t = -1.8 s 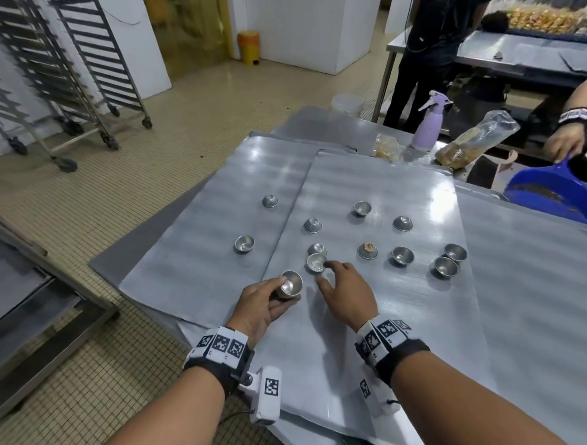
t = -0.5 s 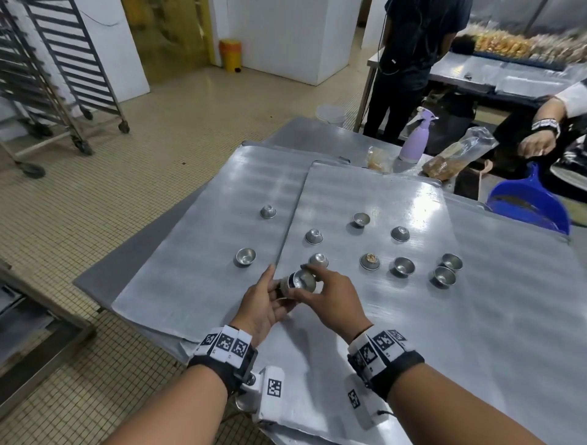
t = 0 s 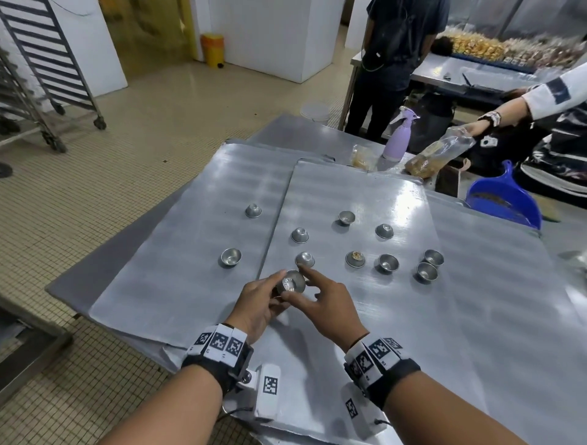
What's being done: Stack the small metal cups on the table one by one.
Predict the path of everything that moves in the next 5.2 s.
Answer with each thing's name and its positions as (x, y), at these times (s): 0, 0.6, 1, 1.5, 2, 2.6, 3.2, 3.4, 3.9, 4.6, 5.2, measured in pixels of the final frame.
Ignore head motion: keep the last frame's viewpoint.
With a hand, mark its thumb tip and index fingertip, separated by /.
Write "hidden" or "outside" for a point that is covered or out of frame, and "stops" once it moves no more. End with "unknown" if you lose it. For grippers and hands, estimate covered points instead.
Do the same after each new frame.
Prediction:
small metal cup stack: (290, 284) (363, 285) (382, 287) (379, 290) (378, 297) (372, 298) stops
small metal cup with crumbs: (356, 260) (356, 260) (356, 260) (356, 260) (356, 260) (356, 260) (356, 260) (356, 260) (355, 259) (335, 243) (306, 274)
small metal cup: (427, 273) (431, 271) (429, 271) (433, 288) (434, 303) (421, 292) (418, 287) (421, 285) (426, 285) (420, 268) (325, 274)
left hand: (284, 271)/(293, 280) (360, 272)/(363, 282) (380, 280)/(379, 287) (378, 281)/(377, 289) (376, 287)/(375, 293) (375, 286)/(371, 295) (359, 260)/(356, 272) (364, 252)/(358, 240) (361, 262)/(358, 250) (335, 234)/(337, 238) (301, 262)/(312, 267)
right hand: (284, 293)/(297, 265) (423, 281)/(427, 276) (421, 273)/(431, 263) (423, 291)/(431, 282) (422, 306)/(429, 301) (407, 297)/(413, 281) (403, 289)/(409, 277) (407, 288)/(413, 276) (411, 287)/(418, 274) (405, 271)/(415, 254) (311, 282)/(320, 257)

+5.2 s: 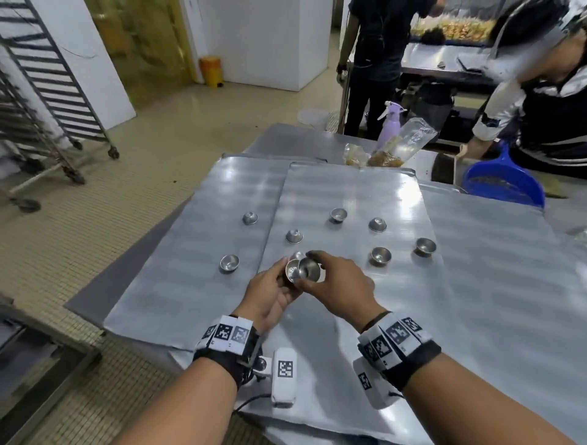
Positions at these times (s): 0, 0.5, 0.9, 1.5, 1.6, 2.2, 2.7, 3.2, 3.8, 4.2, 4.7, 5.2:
small metal cup with crumbs: (294, 271) (284, 280) (333, 280) (378, 286) (382, 287) (353, 287) (230, 299) (154, 303) (178, 280) (212, 270) (223, 268) (239, 255)
small metal cup: (425, 247) (425, 247) (423, 247) (422, 246) (422, 246) (363, 281) hidden hidden hidden hidden hidden hidden
left hand: (288, 260)/(300, 263) (283, 280)/(291, 281) (332, 278)/(338, 282) (384, 290)/(381, 291) (384, 288)/(383, 293) (343, 277)/(354, 276) (229, 295)/(237, 298) (154, 302)/(160, 303) (176, 271)/(185, 277) (205, 258)/(221, 264) (220, 259)/(228, 266) (240, 250)/(246, 256)
right hand: (297, 278)/(306, 254) (277, 297)/(292, 261) (398, 250)/(404, 246) (422, 253)/(422, 252) (418, 252)/(421, 252) (354, 299)/(347, 263) (260, 282)/(268, 273) (220, 270)/(230, 251) (203, 273)/(220, 256) (205, 283)/(219, 257) (256, 269)/(264, 260) (296, 261)/(302, 255)

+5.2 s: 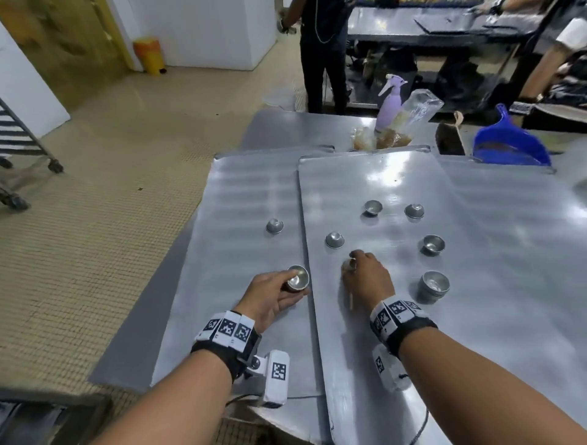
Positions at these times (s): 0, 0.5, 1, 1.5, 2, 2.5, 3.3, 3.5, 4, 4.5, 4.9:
small metal cup with crumbs: (296, 278) (315, 273) (315, 279) (309, 275) (283, 270) (279, 265) (291, 272) (290, 275) (273, 266) (235, 258) (225, 257)
small metal cup: (350, 265) (361, 279) (366, 283) (316, 274) hidden hidden hidden hidden hidden hidden hidden
small metal cup: (335, 239) (335, 239) (335, 239) (335, 239) (335, 239) (330, 240) (346, 261) (347, 264) (279, 263) hidden hidden
left hand: (296, 272)/(301, 277) (318, 271)/(320, 275) (316, 278)/(319, 282) (300, 263)/(315, 271) (288, 274)/(288, 272) (284, 266)/(285, 265) (297, 273)/(297, 272) (295, 275)/(296, 275) (259, 252)/(280, 260) (238, 260)/(242, 260) (228, 259)/(230, 257)
right hand: (349, 269)/(351, 259) (354, 282)/(361, 269) (358, 287)/(365, 275) (301, 285)/(311, 260) (333, 261)/(336, 243) (330, 245)/(330, 233) (339, 263)/(345, 261) (340, 269)/(347, 256) (265, 275)/(273, 248) (274, 233)/(281, 224) (272, 230)/(275, 222)

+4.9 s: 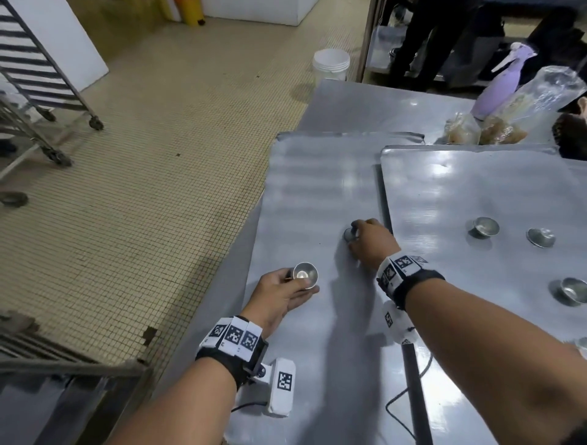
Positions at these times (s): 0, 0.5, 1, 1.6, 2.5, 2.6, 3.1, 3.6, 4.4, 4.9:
small metal cup with crumbs: (305, 275) (305, 278) (305, 284) (332, 285) (539, 315) (546, 315) (543, 328) (563, 315) (530, 276) (528, 280)
small metal cup: (351, 235) (347, 242) (349, 264) (364, 271) hidden hidden hidden hidden hidden hidden
small metal cup: (573, 291) (573, 291) (573, 291) (573, 291) (573, 291) (573, 291) (581, 296) outside hidden hidden
left hand: (309, 279)/(309, 275) (309, 282)/(310, 277) (310, 289)/(311, 284) (316, 268)/(334, 279) (537, 303)/(533, 308) (545, 303)/(542, 310) (540, 315)/(539, 320) (556, 295)/(555, 307) (541, 281)/(531, 278) (540, 286)/(526, 280)
right hand: (352, 240)/(354, 229) (349, 246)/(352, 242) (347, 269)/(349, 264) (349, 284)/(363, 255) outside outside outside/(577, 293) outside (574, 243)/(565, 230) (556, 248)/(552, 232)

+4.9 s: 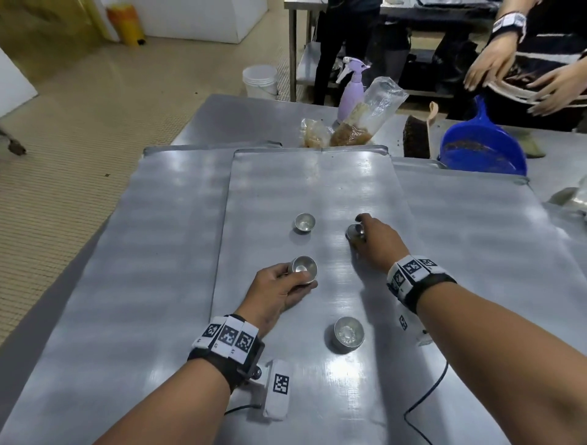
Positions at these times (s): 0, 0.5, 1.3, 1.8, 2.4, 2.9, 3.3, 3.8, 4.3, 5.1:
small metal cup stack: (348, 334) (348, 334) (348, 334) (348, 334) (348, 334) (348, 334) (348, 334) (348, 334) (344, 330) (450, 388)
small metal cup with crumbs: (304, 269) (301, 285) (286, 300) (257, 281) (248, 253) (251, 259) (257, 254) (269, 313) (267, 336) (376, 377)
small metal cup: (355, 232) (365, 255) (342, 253) (269, 270) hidden hidden hidden hidden hidden hidden
small metal cup: (305, 223) (305, 223) (305, 223) (305, 223) (302, 223) (300, 221) (271, 244) hidden hidden hidden
left hand: (308, 273)/(307, 269) (307, 287)/(307, 285) (276, 293)/(286, 296) (251, 272)/(263, 276) (244, 252)/(252, 253) (254, 264)/(257, 258) (247, 253)/(261, 254) (256, 295)/(276, 304) (297, 355)/(281, 324) (395, 411)/(389, 374)
right hand: (357, 238)/(358, 223) (359, 266)/(365, 255) (328, 280)/(340, 242) (247, 303)/(258, 254) (294, 220)/(303, 201) (292, 227)/(301, 227) (256, 263)/(262, 225) (333, 290)/(324, 259) (326, 356)/(335, 313) (425, 406)/(442, 384)

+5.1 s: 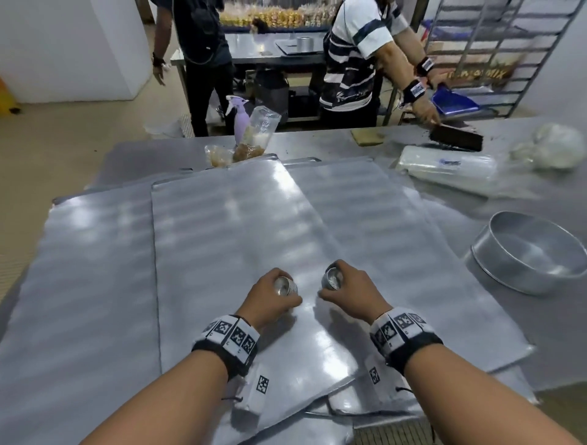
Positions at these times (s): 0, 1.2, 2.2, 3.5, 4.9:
small metal cup stack: (332, 278) outside outside outside outside
small metal cup with crumbs: (285, 287) (534, 304) (579, 316) outside outside
left hand: (301, 301)/(294, 283) (546, 320)/(535, 303) outside/(572, 310) outside/(562, 293) (561, 268)/(517, 250)
right hand: (320, 294)/(327, 278) (571, 328)/(577, 312) outside/(574, 307) outside outside/(579, 226)

